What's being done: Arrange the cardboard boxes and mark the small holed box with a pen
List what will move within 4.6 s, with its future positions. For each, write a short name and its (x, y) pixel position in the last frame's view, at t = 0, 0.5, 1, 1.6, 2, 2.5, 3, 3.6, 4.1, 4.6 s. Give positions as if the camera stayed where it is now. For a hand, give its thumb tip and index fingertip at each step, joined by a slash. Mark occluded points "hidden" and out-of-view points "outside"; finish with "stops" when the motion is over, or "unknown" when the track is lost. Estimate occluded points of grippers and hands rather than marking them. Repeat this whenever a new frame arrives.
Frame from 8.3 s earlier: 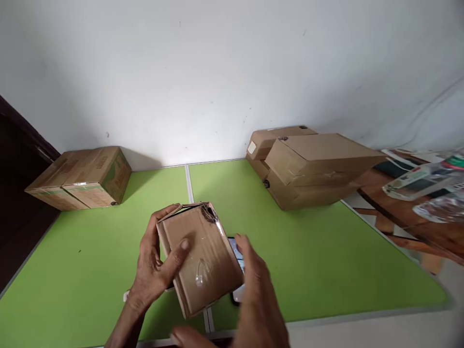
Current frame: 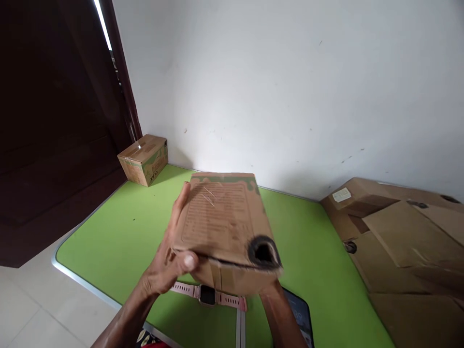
small printed cardboard box with black-rimmed hole: (223, 230) (239, 236) (229, 260) (234, 263) (231, 258) (226, 238) (225, 240) (223, 240) (226, 244) (228, 238)
pen with translucent barrel: hidden hidden (274, 272) (274, 272) (274, 272) (274, 272) (298, 267) (344, 258) (452, 285) (385, 288)
left hand: (191, 265)/(194, 202) (237, 313)/(219, 215) (204, 278)/(236, 215) (210, 287)/(242, 238) (261, 253)/(223, 221) (256, 214)/(236, 219) (254, 215)/(237, 223) (252, 215)/(230, 217) (256, 216)/(232, 219) (263, 242)/(241, 197)

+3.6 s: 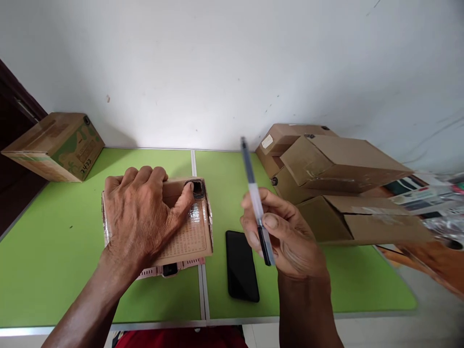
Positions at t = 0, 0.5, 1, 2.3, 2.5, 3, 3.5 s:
pen with translucent barrel: (255, 201) (322, 202) (279, 222) (234, 219) (241, 223) (242, 245) (261, 227)
left hand: (185, 184)/(167, 193) (187, 184)/(169, 194) (198, 208)/(172, 167) (203, 216)/(177, 186) (201, 216)/(176, 187) (201, 215)/(175, 187) (201, 212)/(174, 184)
right hand: (259, 209)/(245, 202) (292, 188)/(304, 199) (284, 206)/(271, 215) (209, 198)/(206, 190) (218, 198)/(214, 195) (213, 211)/(210, 215) (223, 194)/(222, 188)

